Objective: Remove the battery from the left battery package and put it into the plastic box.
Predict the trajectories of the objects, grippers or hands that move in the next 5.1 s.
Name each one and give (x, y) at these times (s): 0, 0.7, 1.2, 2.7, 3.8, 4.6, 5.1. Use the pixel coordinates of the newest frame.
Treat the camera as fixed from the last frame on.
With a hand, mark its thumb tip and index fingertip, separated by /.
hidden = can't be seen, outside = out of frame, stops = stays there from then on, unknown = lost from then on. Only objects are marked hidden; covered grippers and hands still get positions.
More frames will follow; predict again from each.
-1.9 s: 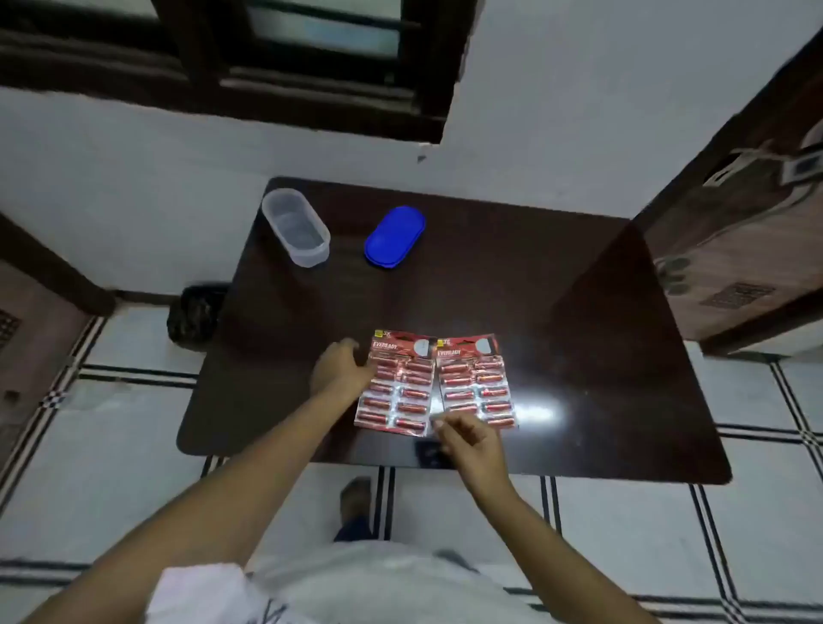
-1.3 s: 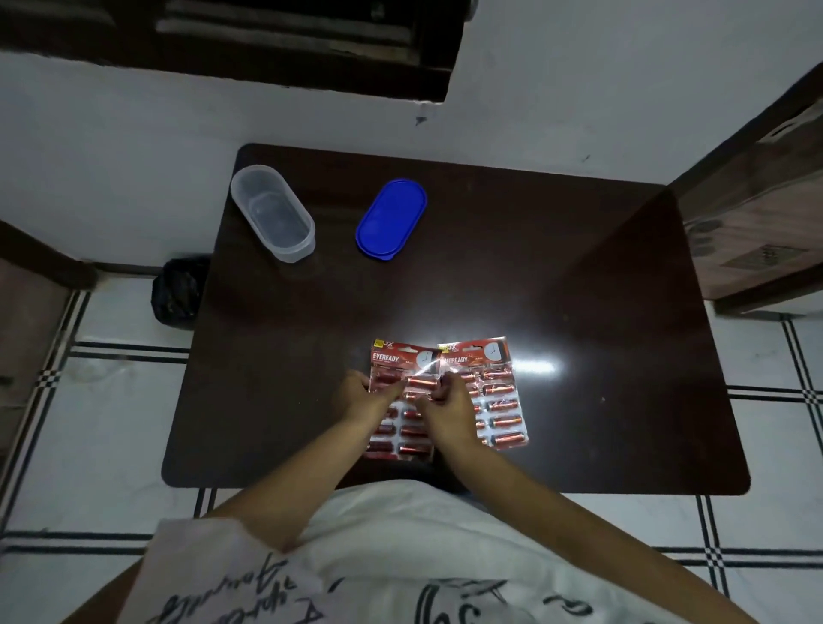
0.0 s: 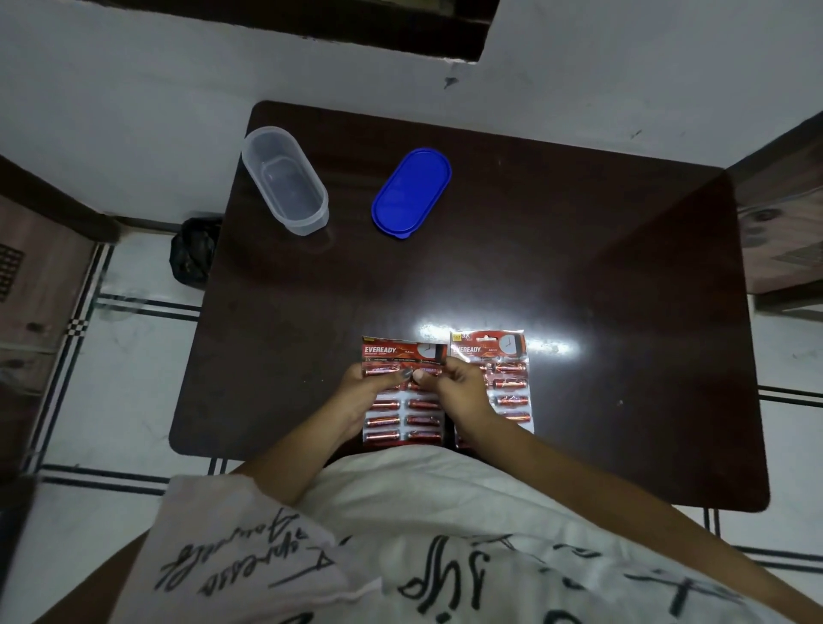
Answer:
left hand: (412, 378)/(406, 371) (411, 376)/(406, 370) (393, 347)/(414, 367) (391, 346)/(404, 365) (400, 359)/(399, 355) (383, 342)/(414, 373) (418, 390)/(408, 377)
right hand: (417, 377)/(416, 367) (431, 374)/(421, 375) (426, 378)/(420, 374) (434, 376)/(432, 368) (424, 386)/(431, 361) (426, 388)/(423, 370) (420, 388)/(425, 374)

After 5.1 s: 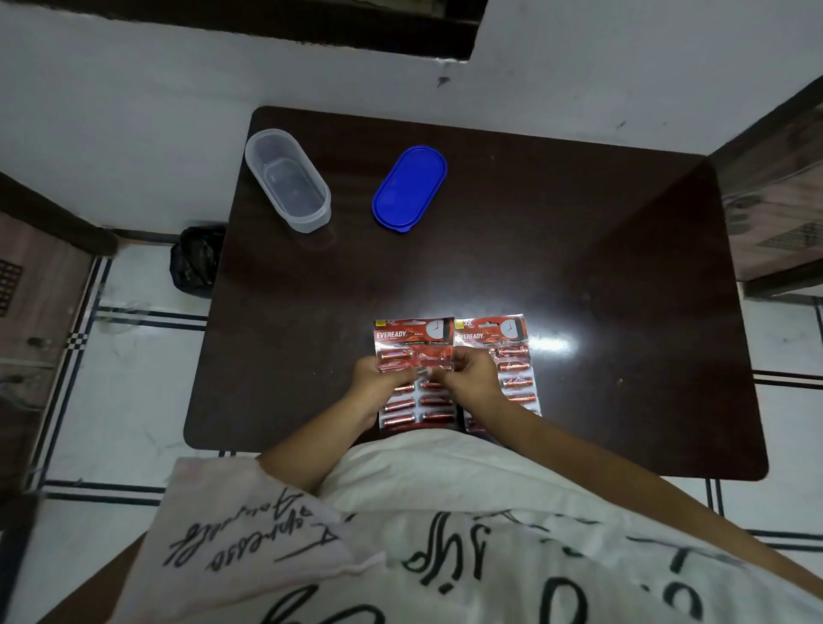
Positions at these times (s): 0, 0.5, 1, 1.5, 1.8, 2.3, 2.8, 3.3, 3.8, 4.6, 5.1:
bunch of red batteries: hidden hidden hidden hidden hidden hidden hidden (368, 363) (328, 338) (370, 371) hidden
left hand: (426, 375)/(415, 363) (429, 374)/(418, 363) (430, 370)/(419, 361) (415, 370)/(421, 370) (413, 363)/(417, 372) (369, 330)/(403, 353) (399, 370)/(410, 373) (368, 333)/(379, 341) (318, 307)/(327, 320) (380, 343)/(392, 351) (432, 385)/(426, 374)
right hand: (427, 374)/(431, 361) (427, 369)/(430, 357) (431, 372)/(433, 361) (448, 380)/(438, 373) (448, 383)/(432, 377) (443, 367)/(435, 368) (438, 373)/(436, 370) (439, 367)/(435, 361) (442, 363)/(435, 358) (448, 361)/(438, 355) (441, 358)/(433, 357)

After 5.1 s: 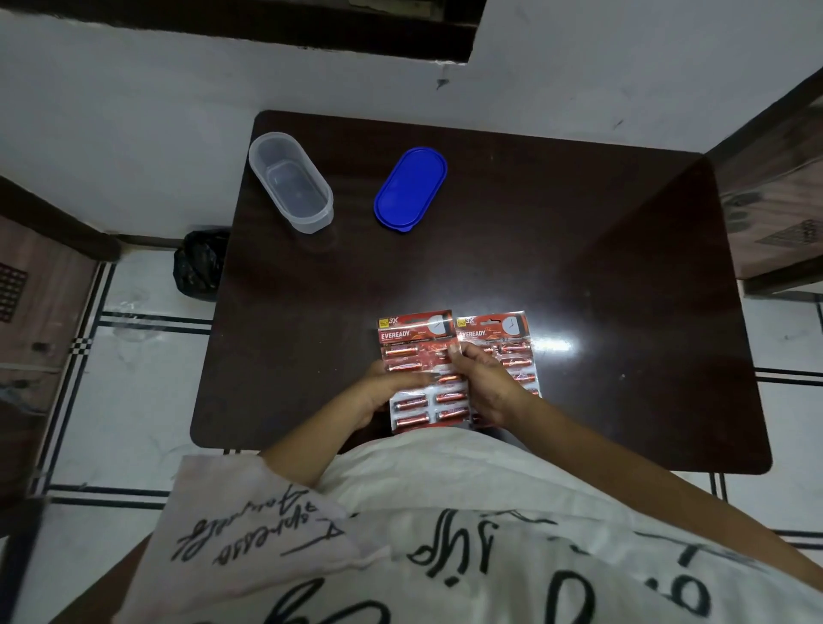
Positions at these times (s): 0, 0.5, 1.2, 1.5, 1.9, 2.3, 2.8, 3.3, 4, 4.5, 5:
red Eveready battery package: (423, 371) (418, 369) (421, 358) (423, 352) (421, 358) (420, 363) (419, 368) (415, 367) (428, 355) (428, 344) (423, 344)
bunch of red batteries: hidden hidden (379, 385) (383, 401) hidden hidden hidden hidden (367, 410) (341, 372) (335, 336)
left hand: (436, 381)/(429, 370) (424, 379)/(420, 363) (377, 337)/(413, 354) (404, 360)/(415, 372) (416, 374)/(421, 371) (410, 379)/(418, 375) (405, 377)/(416, 380) (416, 378)/(419, 375) (391, 374)/(387, 377) (347, 361)/(341, 367) (340, 311)/(354, 310)
right hand: (444, 354)/(436, 354) (438, 382)/(436, 371) (445, 369)/(438, 362) (451, 365)/(440, 360) (447, 372)/(440, 366) (449, 367)/(442, 366) (446, 374)/(438, 371) (439, 362)/(430, 362) (447, 365)/(439, 357) (446, 350)/(450, 349) (438, 329)/(447, 312)

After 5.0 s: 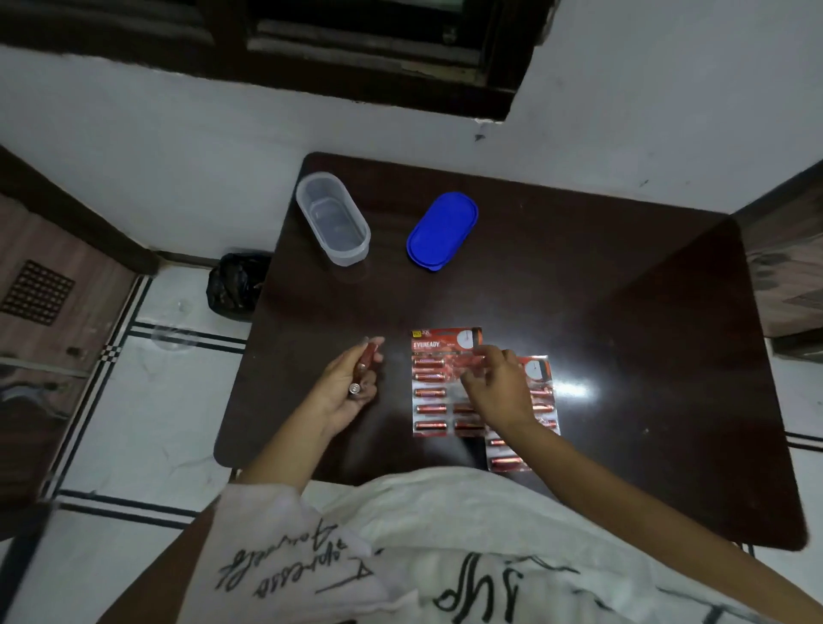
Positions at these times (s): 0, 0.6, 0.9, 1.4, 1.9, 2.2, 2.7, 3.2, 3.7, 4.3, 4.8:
red Eveready battery package: (447, 382) (448, 381) (449, 382) (449, 382) (450, 385) (449, 385) (438, 389) stops
clear oval plastic box: (334, 219) (334, 219) (334, 219) (334, 217) (357, 265) (369, 268) stops
bunch of red batteries: (363, 368) (345, 236) (348, 233) (354, 228) (375, 258) (389, 279) (398, 279) stops
left hand: (370, 344)/(383, 344) (349, 215)/(354, 208) (349, 223)/(345, 222) (356, 268)/(342, 256) (390, 289)/(398, 283) (429, 306)/(424, 302) (439, 417)/(433, 406) (436, 417)/(426, 398) (445, 424)/(435, 406) (434, 421)/(436, 409) (427, 397)/(436, 405)
right hand: (463, 369)/(473, 352) (409, 291)/(408, 298) (441, 314)/(437, 320) (486, 347)/(484, 342) (460, 418)/(486, 407) (461, 423)/(482, 405) (457, 423)/(467, 406) (447, 414)/(461, 408) (446, 422)/(463, 416) (451, 412)/(453, 410) (455, 408)/(453, 403)

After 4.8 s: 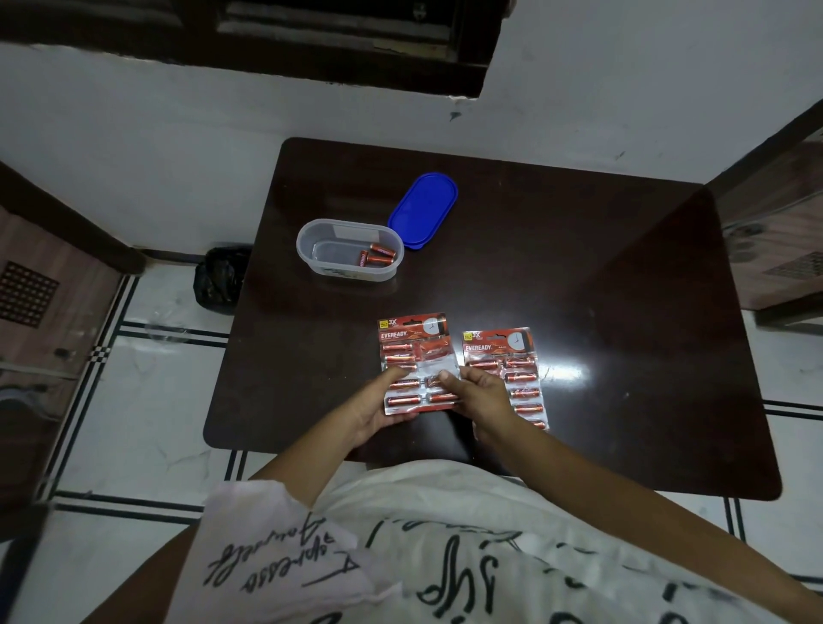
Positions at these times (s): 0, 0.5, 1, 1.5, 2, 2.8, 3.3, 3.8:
red battery: hidden hidden hidden hidden (364, 396) (402, 417) (396, 423) (395, 423)
left hand: (411, 369)/(421, 377) (408, 378)/(420, 384) (399, 368)/(415, 385) (354, 358)/(403, 373) (355, 370)/(372, 386) (431, 389)/(428, 383) (411, 377)/(424, 392) (414, 389)/(418, 393)
right hand: (439, 378)/(436, 375) (431, 381)/(431, 378) (434, 386)/(433, 382) (435, 386)/(426, 377) (445, 381)/(437, 370) (433, 393)/(430, 390) (436, 387)/(435, 394) (447, 394)/(433, 397)

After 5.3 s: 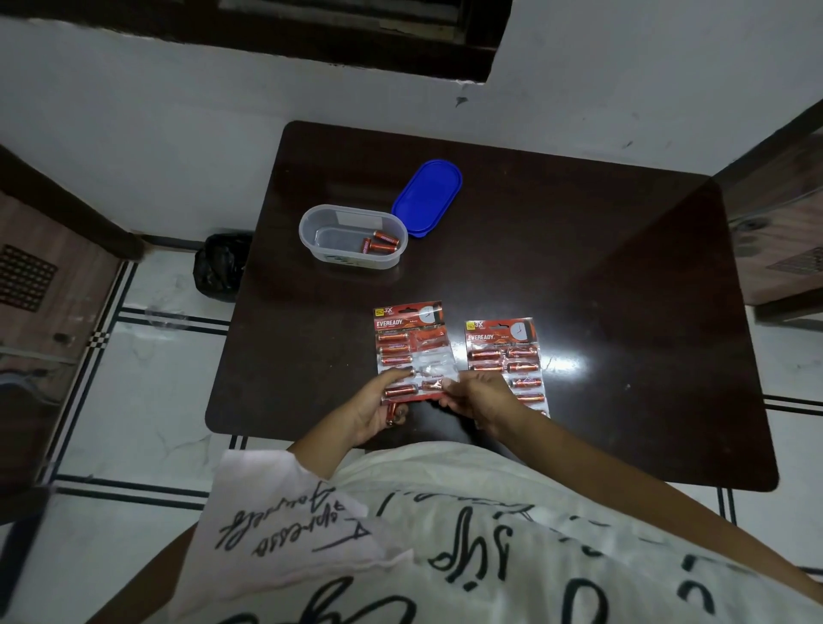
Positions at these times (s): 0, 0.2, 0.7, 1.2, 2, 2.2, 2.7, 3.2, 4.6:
left hand: (412, 372)/(421, 384) (403, 360)/(419, 378) (408, 357)/(422, 378) (385, 356)/(414, 388) (412, 368)/(420, 389) (412, 368)/(420, 390) (411, 365)/(422, 384) (405, 362)/(418, 389) (387, 354)/(415, 390)
right hand: (444, 386)/(441, 386) (440, 386)/(438, 387) (423, 385)/(420, 379) (425, 397)/(427, 388) (426, 386)/(420, 382) (425, 384)/(419, 381) (444, 383)/(424, 373) (440, 388)/(444, 385) (419, 387)/(425, 373)

